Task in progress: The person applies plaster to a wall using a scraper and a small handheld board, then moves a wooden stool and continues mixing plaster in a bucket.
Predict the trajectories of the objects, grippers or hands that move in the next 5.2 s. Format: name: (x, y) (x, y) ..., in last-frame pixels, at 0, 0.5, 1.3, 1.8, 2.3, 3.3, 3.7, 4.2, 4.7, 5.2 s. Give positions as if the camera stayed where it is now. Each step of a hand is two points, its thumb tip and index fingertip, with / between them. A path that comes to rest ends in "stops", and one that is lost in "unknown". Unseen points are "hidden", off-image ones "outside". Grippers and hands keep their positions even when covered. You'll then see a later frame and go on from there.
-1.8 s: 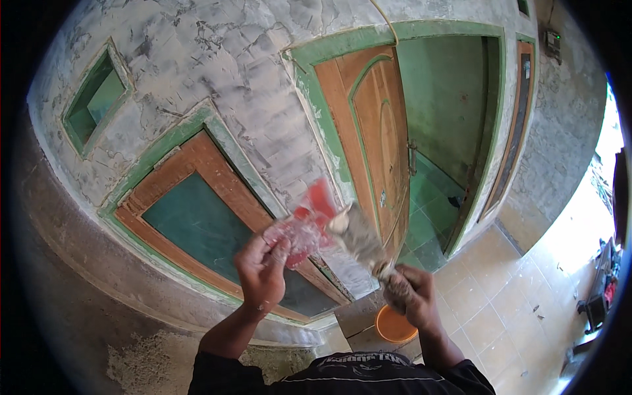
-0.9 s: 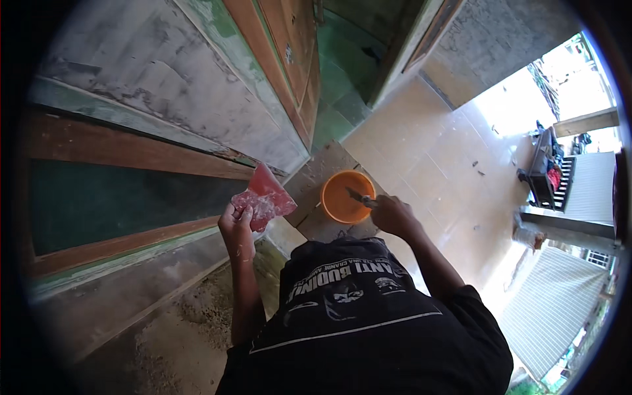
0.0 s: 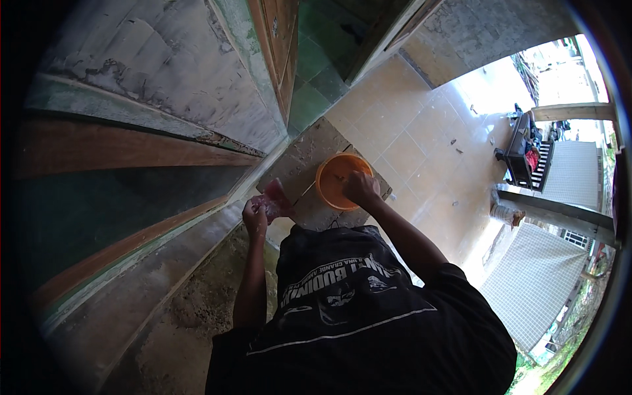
red plastic scraper: (272, 202) (292, 189) (293, 186) (293, 186) (293, 186) (293, 186) (293, 186) (293, 186) hidden hidden
metal putty knife: (345, 180) (358, 165) stops
left hand: (262, 206)/(259, 199) (280, 182)/(272, 171) (270, 185)/(267, 177) (270, 182)/(267, 176) (267, 161)/(260, 169) (237, 151)/(240, 146) (264, 218)/(264, 223) (340, 236)/(338, 238) (350, 218)/(348, 223) (363, 197)/(362, 198)
right hand: (345, 183)/(350, 186) (402, 177)/(404, 181) (370, 224)/(369, 224) (379, 230)/(376, 226) (378, 201)/(377, 192) (380, 215)/(380, 206) (365, 275)/(365, 275) (406, 244)/(405, 244) (414, 206)/(412, 204) (430, 171)/(429, 172)

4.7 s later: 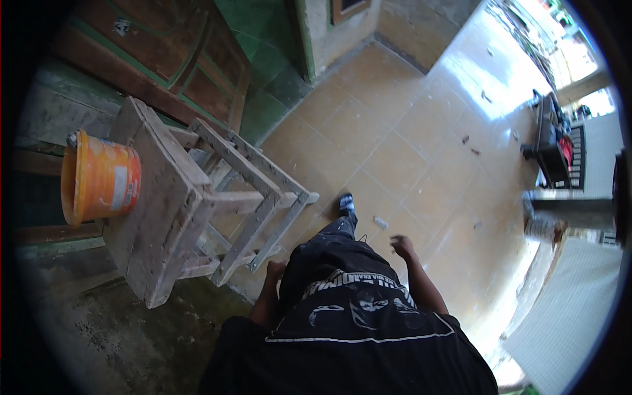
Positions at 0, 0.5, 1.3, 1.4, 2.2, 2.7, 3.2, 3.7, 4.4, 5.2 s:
red plastic scraper: hidden hidden hidden hidden hidden (100, 147) (106, 123) (128, 105) (137, 96) hidden
metal putty knife: (73, 140) (73, 140) (73, 140) (73, 140) (84, 153) (105, 95) (127, 61) (179, 43) (197, 47) (213, 54)
orange plastic bucket: (100, 179) (100, 179) (100, 179) (100, 179) (101, 193) (112, 148) (125, 122) (167, 103) (181, 99) (192, 96)
tall wooden stool: (183, 197) (183, 197) (183, 197) (183, 197) (183, 188) (194, 154) (208, 131) (226, 114) (226, 113) (239, 108)
left hand: (287, 259)/(286, 266) (300, 227)/(302, 230) (219, 269)/(208, 258) (215, 274)/(202, 258) (207, 264)/(207, 261) (224, 232)/(225, 240) (259, 198)/(256, 214) (292, 177)/(284, 193) (292, 170)/(279, 174) (299, 149)/(283, 159)
right hand: (392, 239)/(390, 236) (417, 177)/(416, 178) (160, 89)/(159, 105) (143, 97)/(145, 116) (140, 101)/(140, 118) (155, 71)/(151, 90) (165, 48)/(160, 68) (192, 33)/(184, 53) (206, 25)/(198, 47) (211, 25)/(204, 43)

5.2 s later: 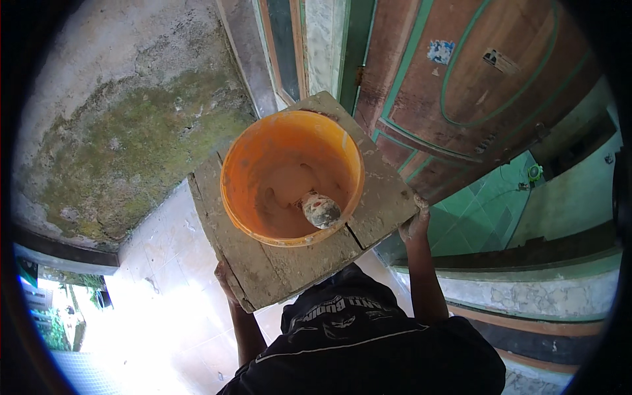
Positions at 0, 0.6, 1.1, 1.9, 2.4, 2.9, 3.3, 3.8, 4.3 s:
metal putty knife: (318, 208) (307, 180) (326, 185) (336, 189) (345, 198) (353, 230) (355, 240) (362, 256) (362, 256)
orange plastic bucket: (292, 178) (287, 173) (300, 180) (306, 187) (310, 194) (313, 217) (316, 228) (328, 232) (328, 232)
tall wooden stool: (304, 217) (310, 225) (315, 228) (314, 227) (310, 235) (310, 247) (314, 247) (317, 235) (317, 235)
left hand: (218, 264)/(231, 248) (212, 247)/(227, 228) (225, 251)/(237, 232) (228, 250)/(240, 229) (231, 254)/(240, 231) (232, 270)/(245, 249) (236, 272)/(245, 246) (240, 290)/(245, 282) (252, 363)/(249, 363)
right hand: (419, 196)/(405, 183) (410, 182)/(400, 178) (400, 182)/(397, 175) (402, 182)/(403, 168) (410, 176)/(414, 165) (413, 190)/(412, 181) (412, 190)/(412, 177) (428, 210)/(426, 197) (310, 326)/(314, 325)

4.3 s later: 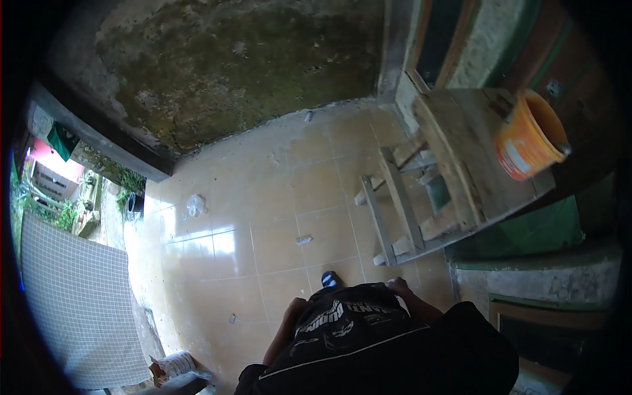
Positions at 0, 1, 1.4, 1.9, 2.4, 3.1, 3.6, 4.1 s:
left hand: (313, 308)/(305, 309) (280, 174)/(280, 174) (316, 117)/(314, 123) (338, 89)/(334, 96) (422, 73)/(418, 74) (516, 110)/(518, 112) (506, 119)/(499, 116) (498, 118)/(494, 118)
right hand: (386, 283)/(389, 284) (328, 185)/(337, 183) (328, 177)/(330, 182) (326, 143)/(327, 147) (365, 184)/(362, 189) (501, 235)/(488, 253) (464, 235)/(460, 249) (470, 224)/(468, 238)

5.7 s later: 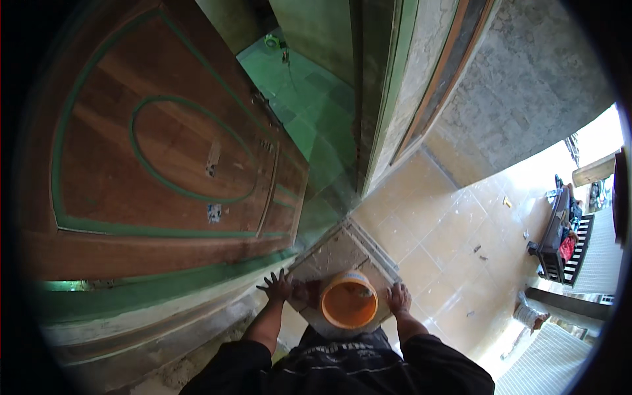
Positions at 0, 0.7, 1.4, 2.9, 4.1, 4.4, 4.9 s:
red plastic scraper: (306, 293) (306, 293) (306, 293) (303, 296) (293, 293) (284, 288) (295, 282)
metal putty knife: (359, 292) (359, 292) (359, 292) (342, 277) (350, 278) (350, 279) (354, 270)
orange plastic bucket: (349, 301) (350, 300) (349, 280) (343, 288) stops
left hand: (292, 278)/(281, 270) (296, 274)/(292, 270) (296, 276)/(291, 268) (311, 298)/(306, 298) (290, 292)/(279, 276) (288, 293)/(274, 275) (296, 285)/(290, 275)
right hand: (388, 290)/(395, 287) (375, 305)/(375, 288) (370, 287)/(375, 265) (348, 281)/(344, 276) (351, 286)/(345, 280) (356, 287)/(353, 281) (350, 278)/(345, 272)

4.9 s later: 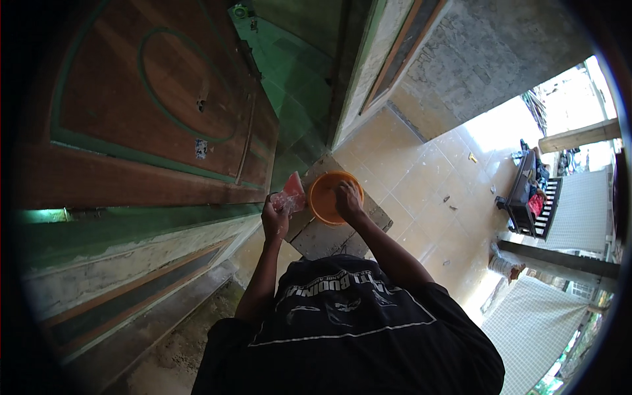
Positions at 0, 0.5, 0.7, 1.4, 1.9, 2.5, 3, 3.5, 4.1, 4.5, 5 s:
red plastic scraper: (289, 197) (287, 214) stops
metal putty knife: (342, 186) (332, 190) (337, 198) (330, 191) (346, 190) (367, 196) (360, 209) (363, 210) (359, 193) (367, 208) (371, 197)
orange plastic bucket: (336, 197) (336, 197) (336, 197) (337, 201) (352, 199) (367, 198) (357, 196) (363, 199) stops
left hand: (287, 205)/(281, 197) (284, 214)/(277, 208) (290, 216)/(276, 213) (311, 199)/(305, 193) (331, 189)/(324, 185) (352, 184)/(346, 175) (336, 181)/(329, 176) (344, 185)/(337, 179) (348, 188)/(341, 181) (353, 188)/(346, 181) (344, 185)/(338, 178)
right hand: (338, 195)/(333, 190) (333, 198)/(330, 193) (342, 204)/(335, 199) (329, 200)/(324, 195) (354, 207)/(349, 197) (367, 204)/(366, 197) (378, 204)/(378, 199) (369, 207)/(374, 207) (362, 201)/(363, 195) (369, 215)/(365, 209) (373, 210)/(370, 203)

